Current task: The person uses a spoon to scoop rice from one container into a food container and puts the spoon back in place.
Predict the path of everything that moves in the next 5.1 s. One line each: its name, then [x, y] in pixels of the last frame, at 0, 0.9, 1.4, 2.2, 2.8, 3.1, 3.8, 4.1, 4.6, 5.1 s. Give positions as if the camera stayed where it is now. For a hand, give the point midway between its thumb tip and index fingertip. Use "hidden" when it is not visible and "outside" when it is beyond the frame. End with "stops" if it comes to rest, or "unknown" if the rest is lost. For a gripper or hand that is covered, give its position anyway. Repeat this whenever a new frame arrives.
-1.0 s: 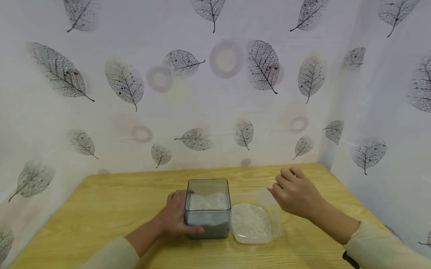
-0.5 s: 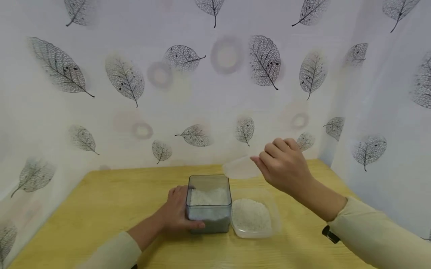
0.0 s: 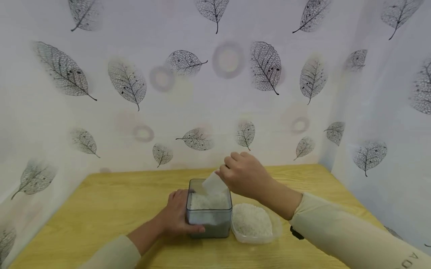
translucent plastic scoop: [215, 185] [212, 201] [213, 205] [210, 204] [215, 199] [218, 195] [214, 194] [212, 192] [246, 177] [279, 194]
right hand: [224, 174] [216, 193] [218, 198] [214, 198] [212, 187] [219, 184] [227, 184] [231, 184] [265, 172] [291, 186]

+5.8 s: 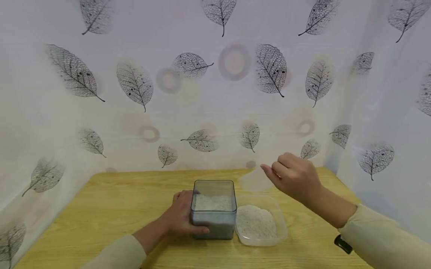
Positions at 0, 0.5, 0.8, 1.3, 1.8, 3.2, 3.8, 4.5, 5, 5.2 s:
translucent plastic scoop: [257, 180] [220, 198] [214, 201] [214, 198] [218, 191] [272, 206] [239, 190] [219, 201] stops
right hand: [272, 174] [228, 189] [223, 193] [227, 192] [241, 185] [284, 197] [254, 187] [224, 194] [227, 197] [228, 196]

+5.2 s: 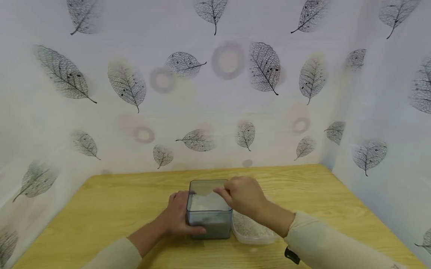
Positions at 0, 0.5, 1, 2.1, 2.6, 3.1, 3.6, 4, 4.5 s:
translucent plastic scoop: [212, 200] [211, 197] [235, 177] [277, 207] [290, 211] [294, 207] [290, 199] [256, 180] [213, 191]
right hand: [223, 196] [226, 190] [255, 176] [293, 200] [304, 202] [309, 201] [307, 195] [277, 176] [225, 181]

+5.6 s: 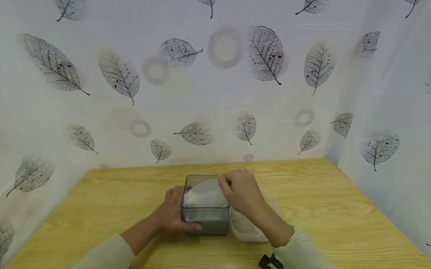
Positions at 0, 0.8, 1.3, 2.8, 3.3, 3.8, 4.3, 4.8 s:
translucent plastic scoop: [206, 194] [236, 177] [275, 191] [255, 175] [214, 183] [212, 195] [204, 199] [202, 199]
right hand: [225, 185] [262, 175] [298, 187] [274, 169] [229, 175] [222, 186] [213, 192] [213, 191]

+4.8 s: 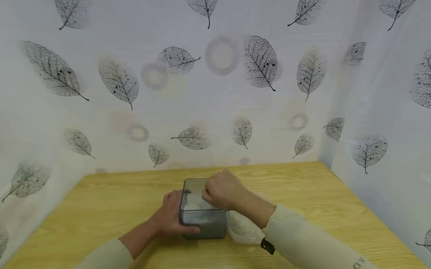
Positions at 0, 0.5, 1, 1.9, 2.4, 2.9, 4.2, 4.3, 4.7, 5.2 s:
translucent plastic scoop: [200, 201] [203, 197] [207, 195] [266, 185] [282, 192] [289, 187] [214, 186] [211, 189] [210, 202] [204, 199]
right hand: [211, 193] [220, 188] [229, 189] [289, 185] [305, 191] [308, 183] [228, 177] [223, 180] [217, 195] [219, 196]

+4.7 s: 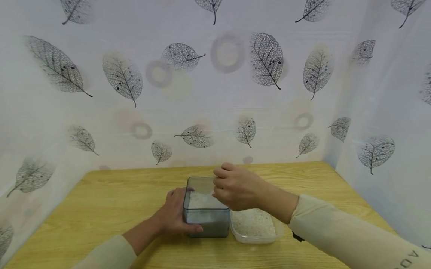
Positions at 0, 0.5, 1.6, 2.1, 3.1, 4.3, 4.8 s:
translucent plastic scoop: [214, 201] [208, 199] [229, 183] [277, 197] [251, 178] [214, 200] [206, 199]
right hand: [221, 194] [223, 195] [252, 184] [297, 196] [271, 173] [218, 191] [217, 194]

